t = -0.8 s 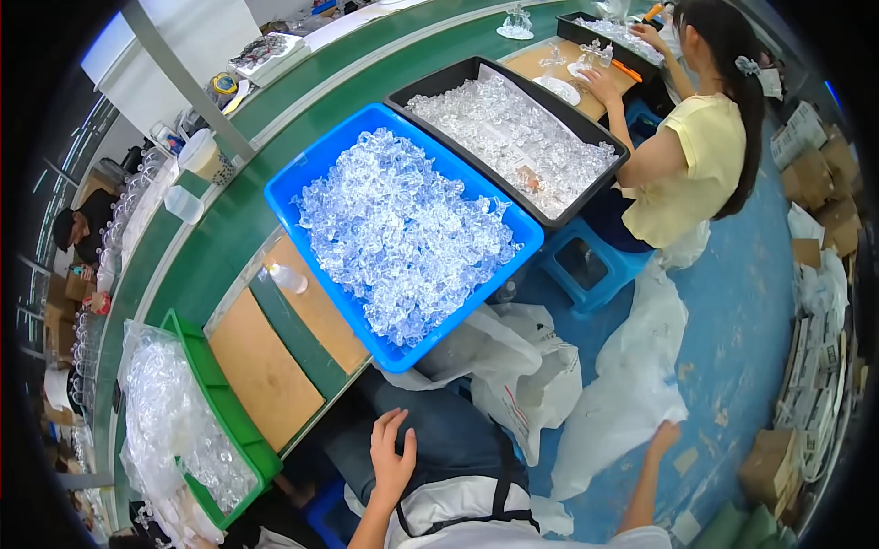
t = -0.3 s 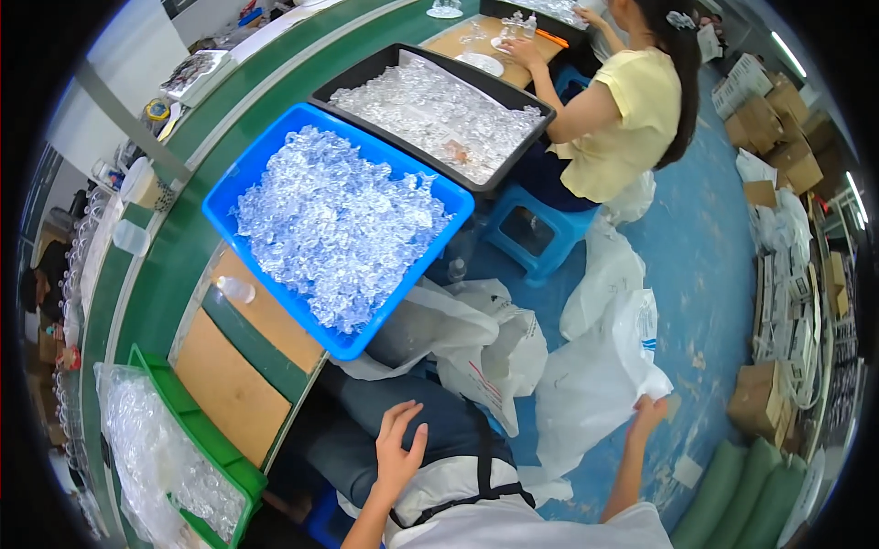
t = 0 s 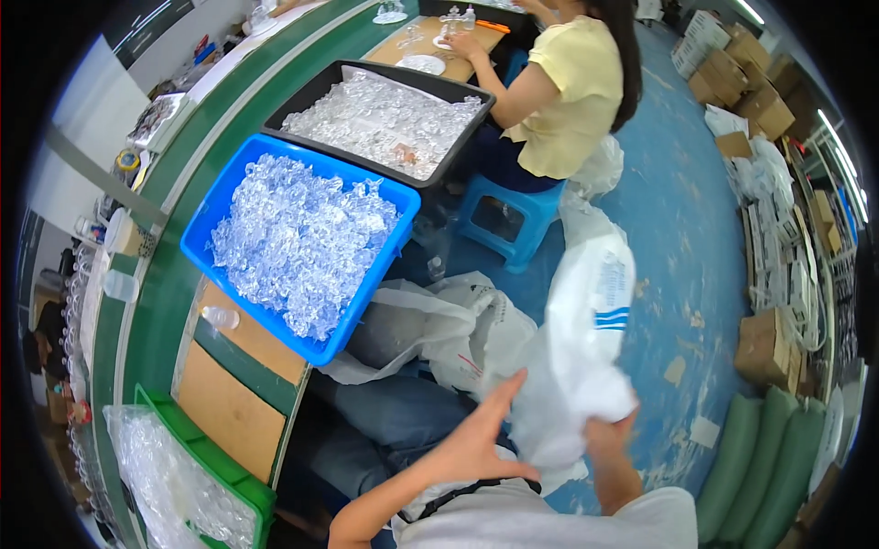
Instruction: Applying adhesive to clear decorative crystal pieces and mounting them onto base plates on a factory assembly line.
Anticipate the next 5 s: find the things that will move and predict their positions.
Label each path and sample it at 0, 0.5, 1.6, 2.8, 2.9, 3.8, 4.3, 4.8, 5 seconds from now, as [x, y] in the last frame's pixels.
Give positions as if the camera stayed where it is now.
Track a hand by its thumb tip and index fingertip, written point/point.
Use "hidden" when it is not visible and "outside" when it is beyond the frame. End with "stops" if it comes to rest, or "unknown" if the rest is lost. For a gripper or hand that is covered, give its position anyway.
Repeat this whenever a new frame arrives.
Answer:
white plastic bag with blue print: [577, 350] [484, 363] [449, 388] [458, 385] [461, 384] [464, 383] [468, 377] [458, 370] [456, 353]
left hand: [532, 467]/[518, 382] [478, 419]/[465, 402] [451, 452]/[432, 437] [449, 444]/[424, 426] [451, 442]/[425, 423] [457, 438]/[441, 423] [464, 436]/[457, 425] [468, 436]/[464, 424] [472, 429]/[465, 418]
right hand: [576, 418]/[590, 387] [464, 461]/[452, 440] [459, 354]/[458, 329] [478, 360]/[481, 336] [489, 369]/[493, 346] [317, 243]/[316, 191] [322, 234]/[286, 209] [486, 354]/[482, 348] [463, 343]/[458, 338]

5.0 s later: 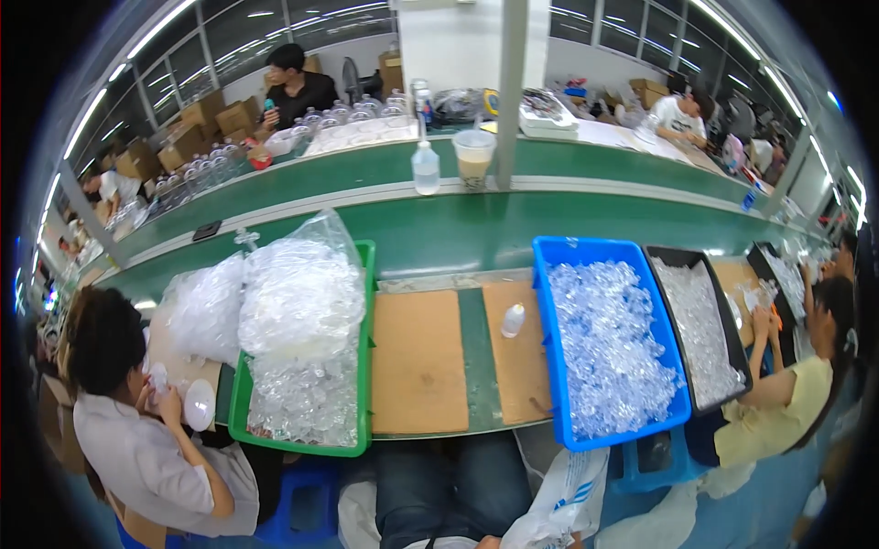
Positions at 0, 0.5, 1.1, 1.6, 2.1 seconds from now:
white plastic bag with blue print: [563, 504] [564, 502] [554, 511] [542, 519] [552, 520]
left hand: outside/[512, 543] outside/[516, 543] outside outside/[493, 547] outside/[501, 543]
right hand: [559, 500]/[559, 493] [568, 492]/[565, 484] [582, 523]/[578, 514] outside/[638, 543] [637, 344]/[639, 304]

